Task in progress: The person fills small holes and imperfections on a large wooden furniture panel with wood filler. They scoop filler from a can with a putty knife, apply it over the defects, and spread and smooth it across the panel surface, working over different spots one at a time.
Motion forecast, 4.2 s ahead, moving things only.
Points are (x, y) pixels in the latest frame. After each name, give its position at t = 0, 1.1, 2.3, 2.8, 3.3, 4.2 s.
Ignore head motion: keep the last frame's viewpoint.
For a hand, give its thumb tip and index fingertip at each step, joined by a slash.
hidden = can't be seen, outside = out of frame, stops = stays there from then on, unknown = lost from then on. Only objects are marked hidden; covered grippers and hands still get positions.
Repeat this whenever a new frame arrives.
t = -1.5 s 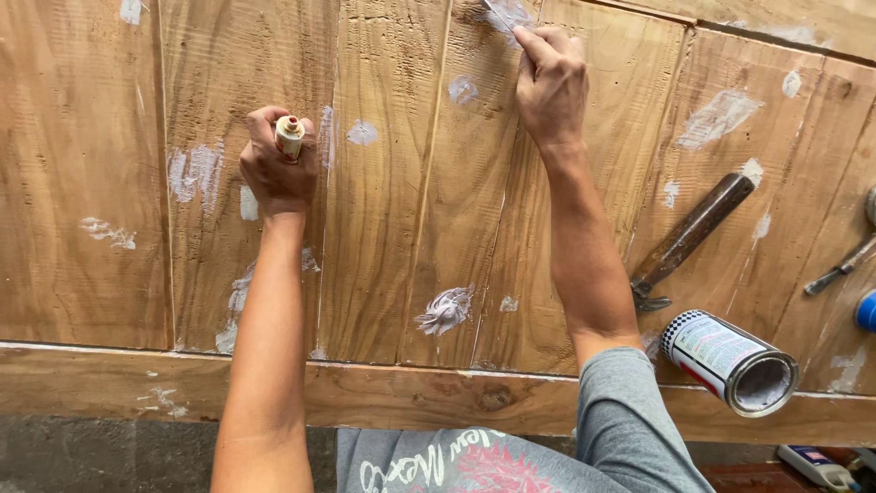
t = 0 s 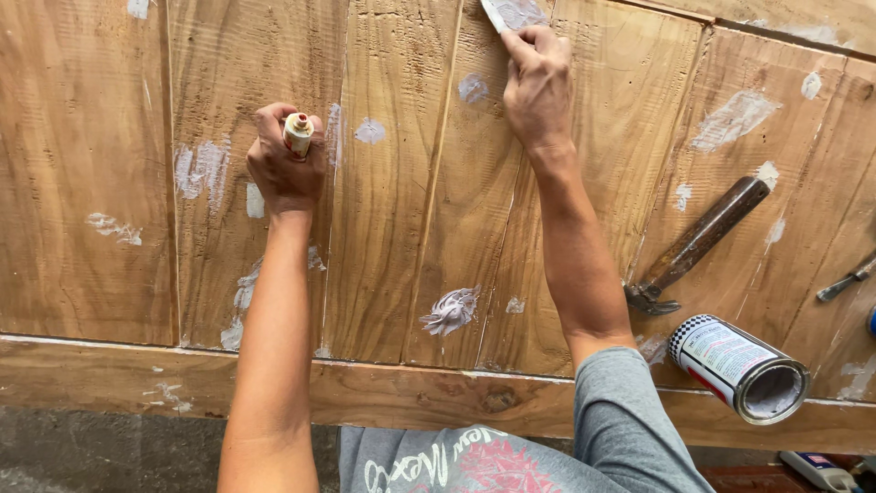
metal putty knife: (512, 18) (494, 21) (516, 36) (544, 25) (522, 32) (497, 33)
right hand: (516, 55)/(503, 31) (517, 43)/(498, 23) (538, 68)/(528, 47) (556, 56)/(546, 28) (543, 58)/(527, 36) (524, 50)/(498, 30)

